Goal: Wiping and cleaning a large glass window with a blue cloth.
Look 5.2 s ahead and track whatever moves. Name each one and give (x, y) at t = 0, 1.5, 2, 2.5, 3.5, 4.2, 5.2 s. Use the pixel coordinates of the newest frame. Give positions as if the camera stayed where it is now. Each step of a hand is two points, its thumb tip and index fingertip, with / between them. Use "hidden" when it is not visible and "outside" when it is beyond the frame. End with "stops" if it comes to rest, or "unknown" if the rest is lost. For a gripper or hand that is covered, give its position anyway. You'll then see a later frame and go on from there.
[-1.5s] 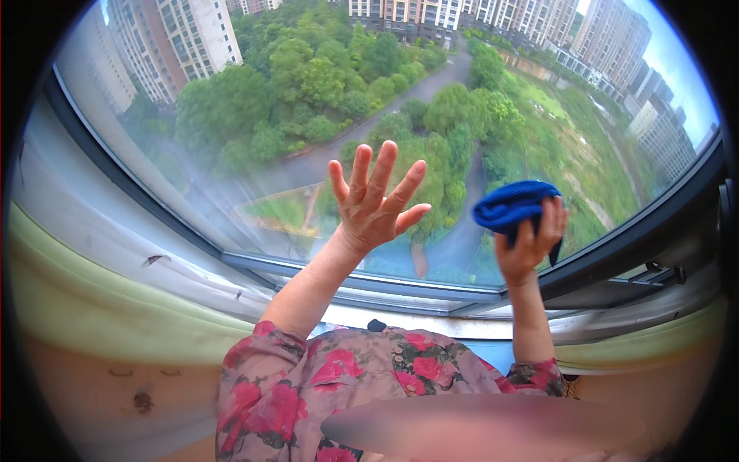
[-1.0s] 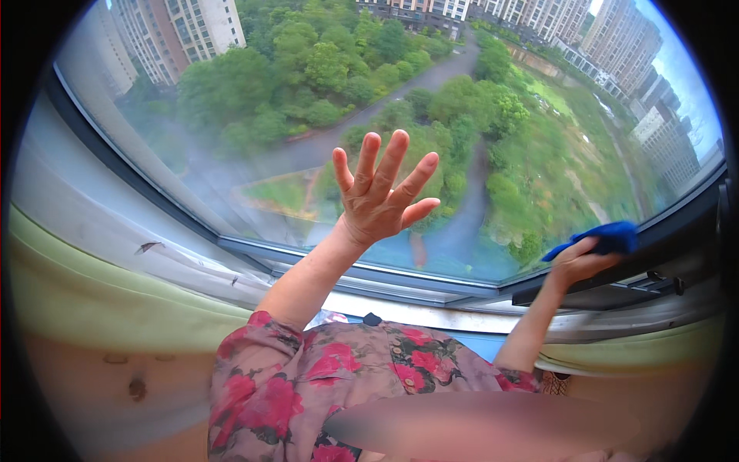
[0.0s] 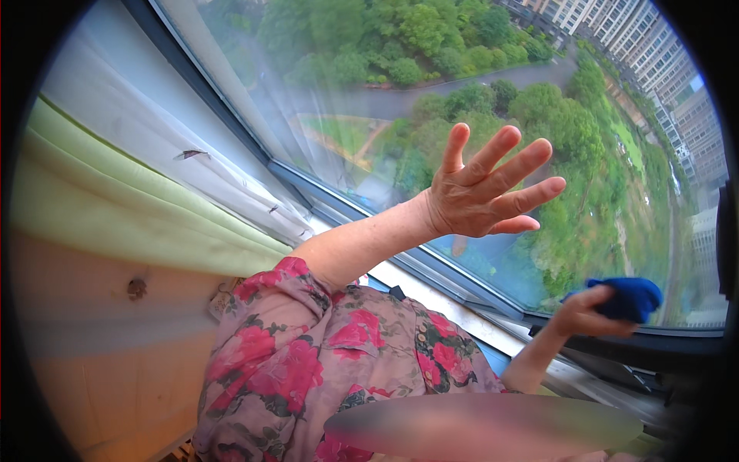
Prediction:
blue cloth: (624, 299) (549, 218) (514, 203) (485, 168) (451, 154) (424, 122) (362, 118)
right hand: (604, 279)/(636, 306) (512, 219)/(539, 219) (489, 213)/(506, 197) (509, 228)/(532, 207) (537, 201)/(532, 193) (546, 213)/(538, 200) (540, 209)/(537, 202)

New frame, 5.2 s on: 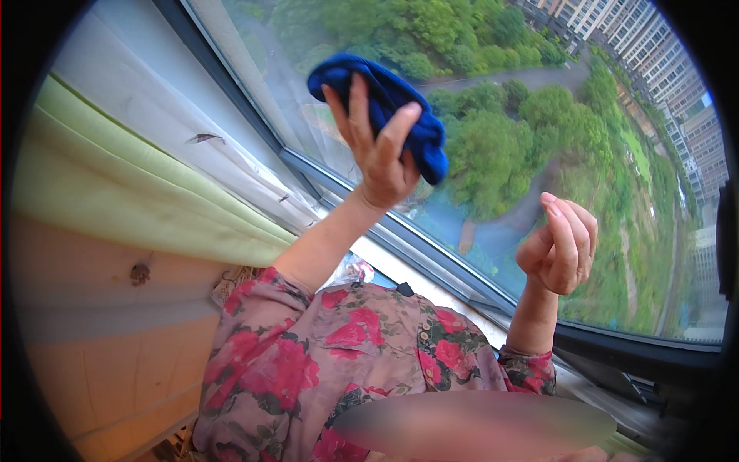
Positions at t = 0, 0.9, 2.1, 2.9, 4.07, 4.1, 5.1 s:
blue cloth: (381, 110) (399, 132) (301, 89) (330, 153) (318, 1) (336, 15) outside
left hand: (426, 140)/(422, 114) (461, 160)/(423, 102) (317, 85)/(263, 73) (303, 133)/(299, 134) outside (418, 29)/outside (371, 22)/outside
right hand: (555, 212)/(553, 205) (488, 162)/(487, 145) (529, 160)/(528, 140) (543, 158)/(531, 139) (516, 154)/(502, 127) (512, 151)/(498, 125) (468, 72)/(444, 31)

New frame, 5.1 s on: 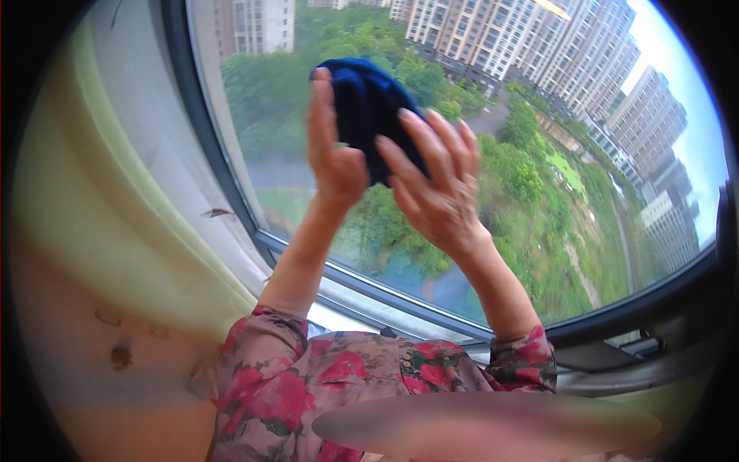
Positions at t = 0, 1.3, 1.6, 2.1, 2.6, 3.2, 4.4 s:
blue cloth: (365, 113) (534, 13) outside outside outside outside (291, 19)
left hand: (345, 151)/(321, 82) outside outside outside (267, 10)/(218, 2) outside (330, 41)/(257, 20)
right hand: (402, 170)/(386, 147) (500, 13)/outside unknown

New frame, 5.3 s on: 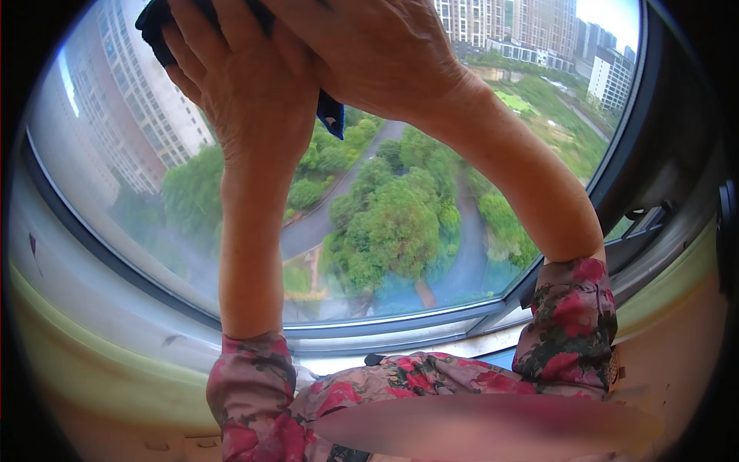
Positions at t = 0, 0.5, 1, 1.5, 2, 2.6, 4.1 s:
blue cloth: (248, 35) (402, 9) (543, 78) (548, 87) (503, 159) (360, 184) (457, 214)
left hand: (305, 12)/outside outside (520, 44)/outside (562, 148)/(573, 112) (501, 210)/(517, 182) (376, 237)/(363, 199) (461, 308)/(461, 244)
right hand: (293, 23)/outside (437, 1)/outside (523, 40)/outside (525, 135)/(572, 103) (500, 190)/(526, 169) (372, 223)/(378, 204) (479, 233)/(483, 226)

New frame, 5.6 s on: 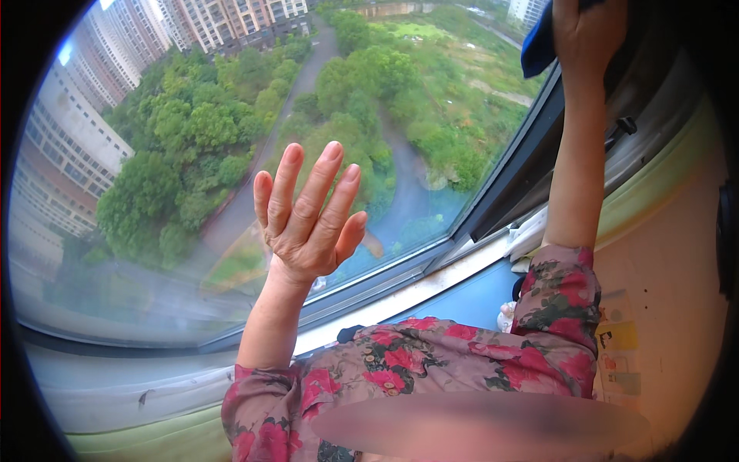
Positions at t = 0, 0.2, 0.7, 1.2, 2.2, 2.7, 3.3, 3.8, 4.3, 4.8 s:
blue cloth: (552, 29) (554, 41) (500, 161) (442, 153) (470, 138) (504, 120) (404, 181) (355, 200) (331, 212) (338, 197)

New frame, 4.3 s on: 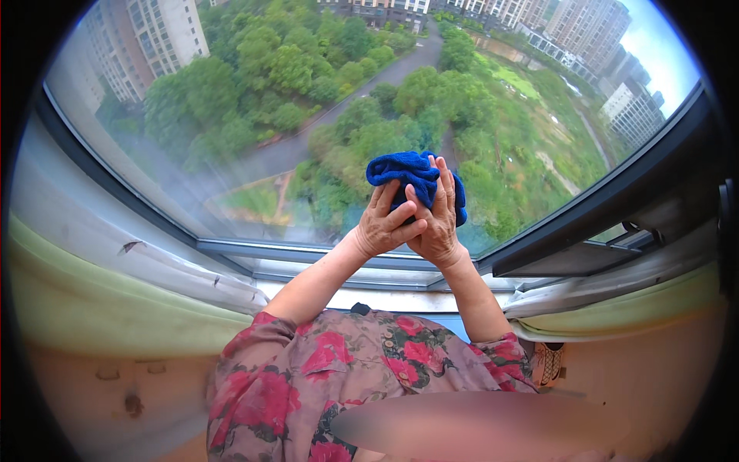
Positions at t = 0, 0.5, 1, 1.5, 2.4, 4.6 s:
blue cloth: (416, 182) (425, 174) (270, 189) (362, 200) (250, 206) (360, 164)
left hand: (420, 220)/(430, 218) (423, 200)/(447, 192) (300, 200)/(276, 179) (384, 220)/(394, 205) (279, 208)/(255, 191) (386, 202)/(393, 160)
right hand: (405, 210)/(403, 183) (465, 201)/(474, 181) (445, 161)/(439, 153) (440, 162)/(433, 154) (460, 155)/(453, 147) (468, 154)/(464, 144)

